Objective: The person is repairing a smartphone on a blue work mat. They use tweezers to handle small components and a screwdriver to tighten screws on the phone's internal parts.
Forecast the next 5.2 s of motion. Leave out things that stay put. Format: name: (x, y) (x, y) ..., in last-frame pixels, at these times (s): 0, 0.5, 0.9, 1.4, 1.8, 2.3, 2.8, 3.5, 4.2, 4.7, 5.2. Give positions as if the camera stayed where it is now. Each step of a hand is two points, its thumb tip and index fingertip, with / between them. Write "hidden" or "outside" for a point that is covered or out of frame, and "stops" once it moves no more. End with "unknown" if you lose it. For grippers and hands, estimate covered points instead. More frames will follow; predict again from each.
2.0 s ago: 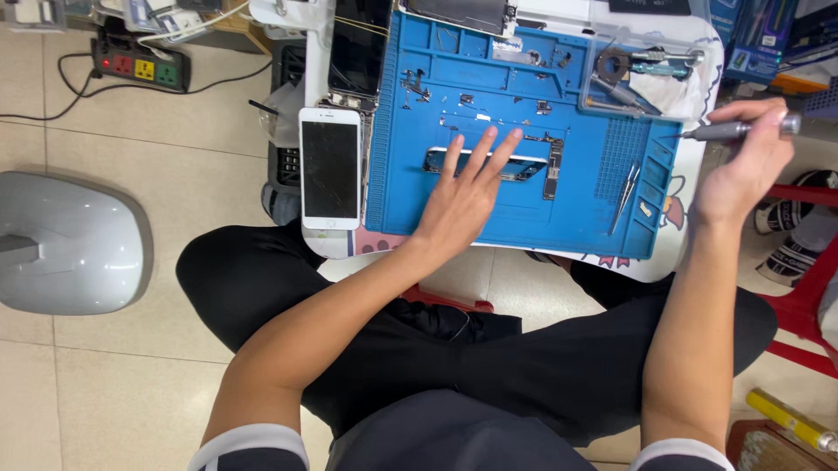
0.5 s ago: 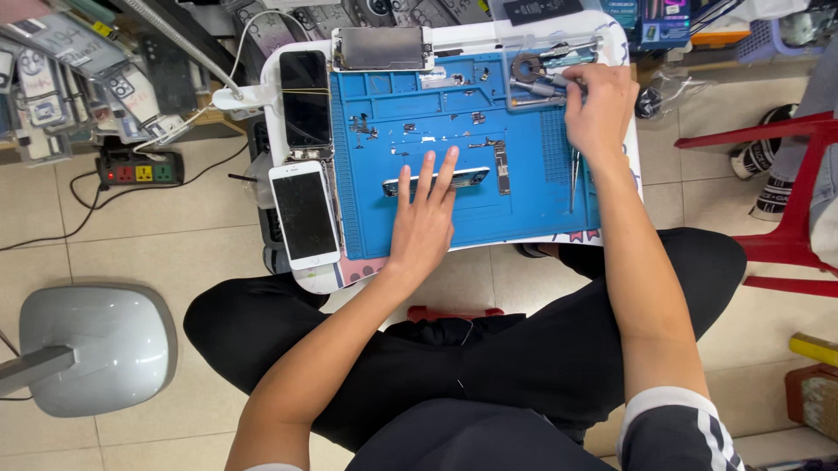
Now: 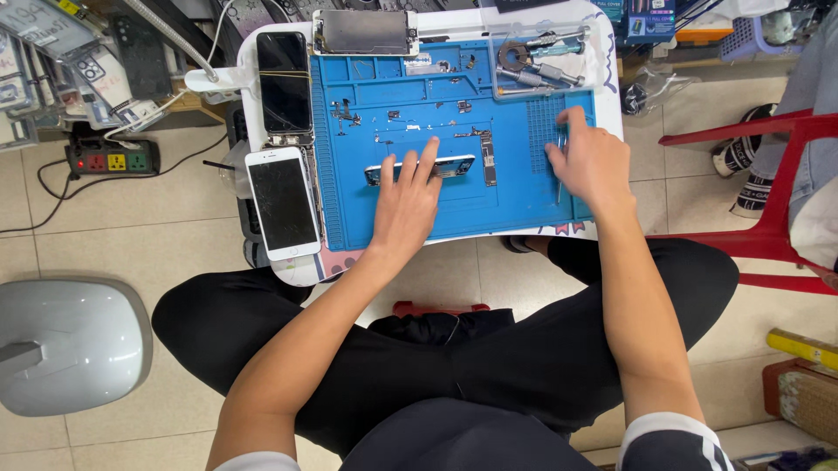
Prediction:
curved metal tweezers: (562, 167) (555, 165) (563, 137) (590, 99) (578, 70) (469, 71) (463, 75) (462, 75) (482, 76) (494, 129) (509, 123)
left hand: (430, 192)/(431, 177) (430, 183)/(431, 174) (428, 187)/(428, 180) (431, 182)/(432, 176) (429, 179)/(431, 177) (427, 181)/(430, 183) (428, 180)/(430, 183) (428, 177)/(429, 183) (441, 152)/(442, 143) (438, 147)/(447, 144) (438, 150)/(446, 151)
right hand: (553, 148)/(562, 126) (559, 144)/(555, 142) (583, 132)/(579, 121) (594, 105)/(595, 94) (549, 71)/(544, 67) (447, 81)/(449, 77) (444, 86)/(446, 82) (443, 86)/(445, 82) (463, 85)/(462, 84) (467, 143)/(467, 135) (483, 135)/(482, 130)

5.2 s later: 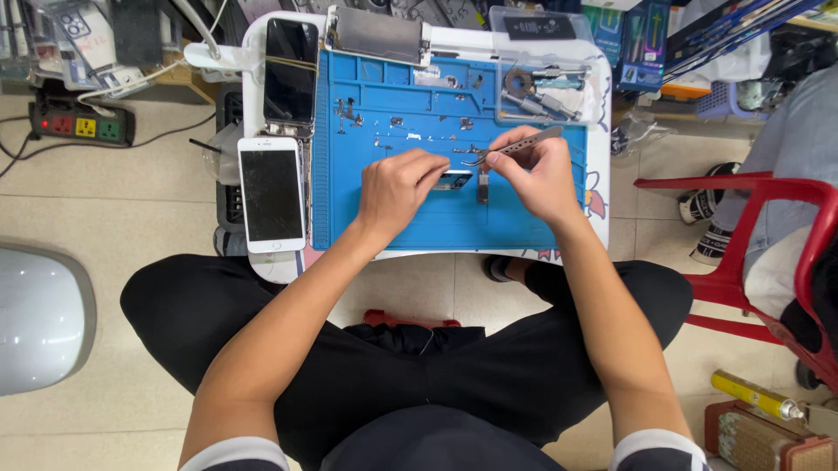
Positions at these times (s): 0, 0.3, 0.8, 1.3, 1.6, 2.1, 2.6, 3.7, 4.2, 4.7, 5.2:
curved metal tweezers: (516, 145) (610, 173) (673, 282) (589, 301) (634, 298) (638, 329) hidden (668, 219) (628, 158) (547, 151) (522, 149)
left hand: (441, 162)/(449, 164) (447, 152)/(452, 152) (450, 165)/(450, 160) (457, 166)/(457, 163) (455, 159)/(455, 156) (456, 157)/(456, 157) (453, 153)/(447, 161) (446, 163)/(448, 167) (447, 160)/(452, 162) (448, 150)/(454, 148) (450, 154)/(456, 152)
right hand: (487, 153)/(487, 149) (594, 161)/(584, 153) (655, 299)/(638, 275) (576, 304)/(575, 293) (614, 312)/(608, 300) (605, 312)/(623, 312) (658, 242)/(636, 254) (661, 203)/(636, 221) (617, 135)/(593, 107) (522, 148)/(514, 142) (499, 136)/(499, 128)

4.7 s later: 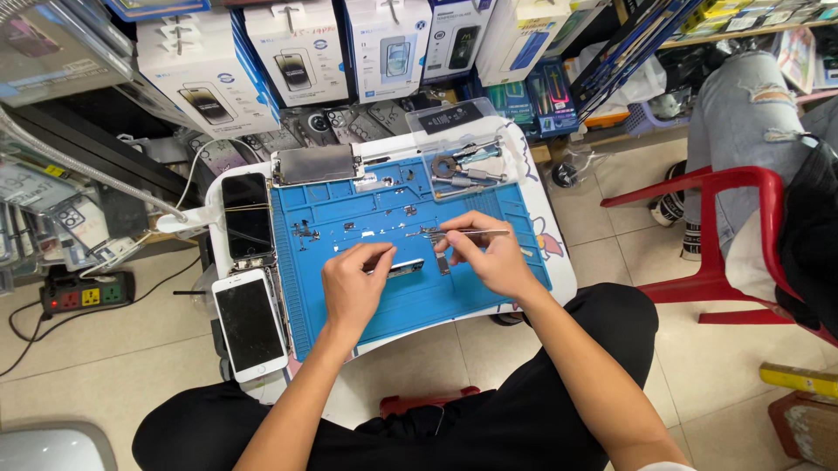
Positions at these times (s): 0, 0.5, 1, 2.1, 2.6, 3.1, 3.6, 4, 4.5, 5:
curved metal tweezers: (469, 232) (448, 235) (443, 243) (438, 258) (433, 262) (430, 265) (430, 266) (433, 261) (434, 253) (438, 252)
right hand: (446, 235)/(439, 231) (426, 229)/(423, 223) (415, 245)/(415, 238) (405, 249)/(404, 252) (401, 252)/(395, 260) (399, 254)/(393, 262) (400, 256)/(394, 262) (400, 255)/(399, 259) (404, 251)/(402, 251) (407, 249)/(409, 248)

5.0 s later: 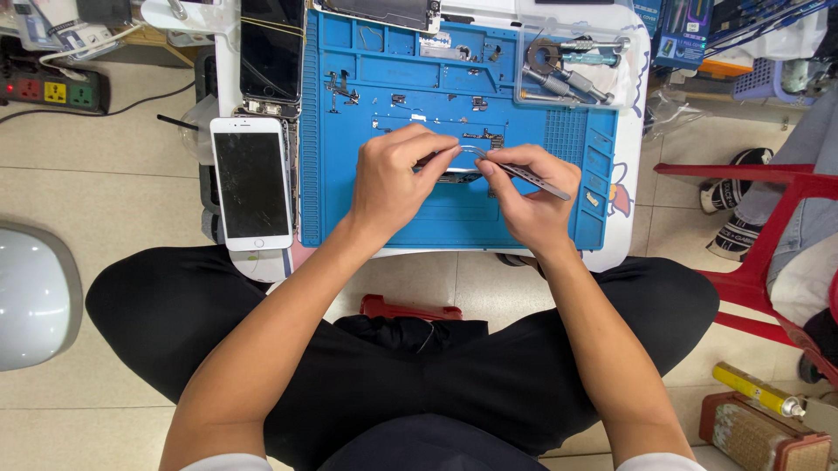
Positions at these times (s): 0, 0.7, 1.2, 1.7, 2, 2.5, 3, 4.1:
curved metal tweezers: (521, 173) (521, 167) (517, 166) (515, 165) (515, 165) (516, 162) (517, 174) (473, 191)
left hand: (447, 141)/(461, 144) (449, 139)/(463, 139) (447, 143)/(461, 143) (449, 144)/(461, 147) (447, 145)/(463, 148) (448, 147)/(462, 150) (446, 150)/(461, 147) (411, 168)/(421, 166)
right hand: (482, 156)/(486, 156) (484, 158)/(491, 149) (477, 155)/(481, 153) (478, 154)/(479, 151) (475, 155)/(476, 151) (477, 153)/(475, 151) (476, 160)/(476, 157) (452, 187)/(449, 188)

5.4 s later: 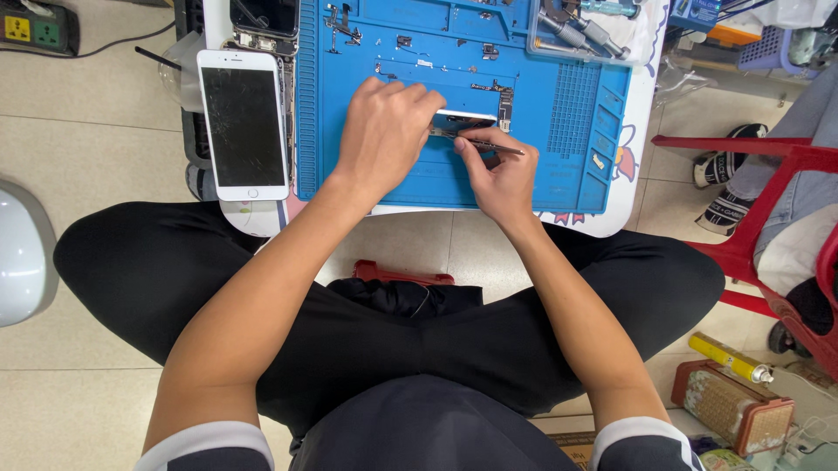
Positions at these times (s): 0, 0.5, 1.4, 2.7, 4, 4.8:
silver precision screwdriver: (598, 35) (598, 35) (598, 35) (605, 27) (590, 63) (488, 123)
curved metal tweezers: (482, 143) (486, 144) (602, 136) (585, 135) stops
left hand: (418, 115)/(428, 117) (416, 112)/(424, 120) (424, 107)/(446, 95) (438, 119)/(444, 90) stops
right hand: (461, 138)/(458, 139) (463, 138)/(460, 139) (591, 128)/(592, 115) (618, 33)/(625, 24) (589, 75)/(593, 60) (479, 135)/(498, 102)

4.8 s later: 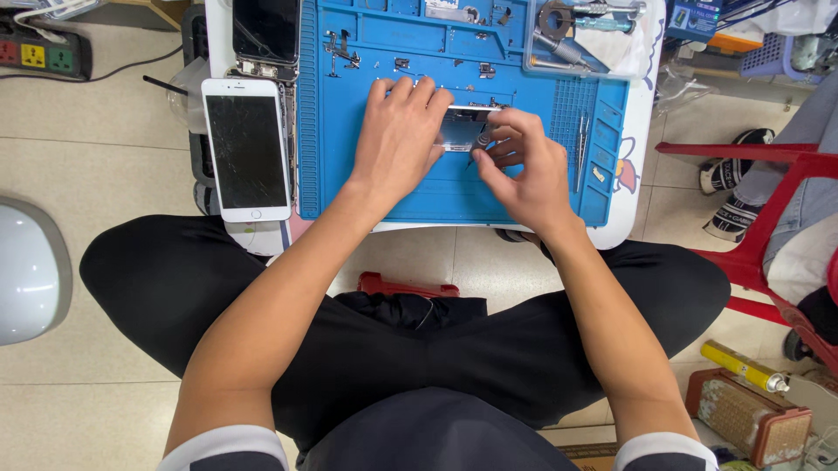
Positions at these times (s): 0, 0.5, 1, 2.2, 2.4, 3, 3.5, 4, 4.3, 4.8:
silver precision screwdriver: (486, 140) (478, 137) (486, 124) (482, 111) stops
right hand: (477, 153)/(494, 120) (473, 139)/(482, 126) (480, 122)/(487, 110) (482, 107)/(487, 96) stops

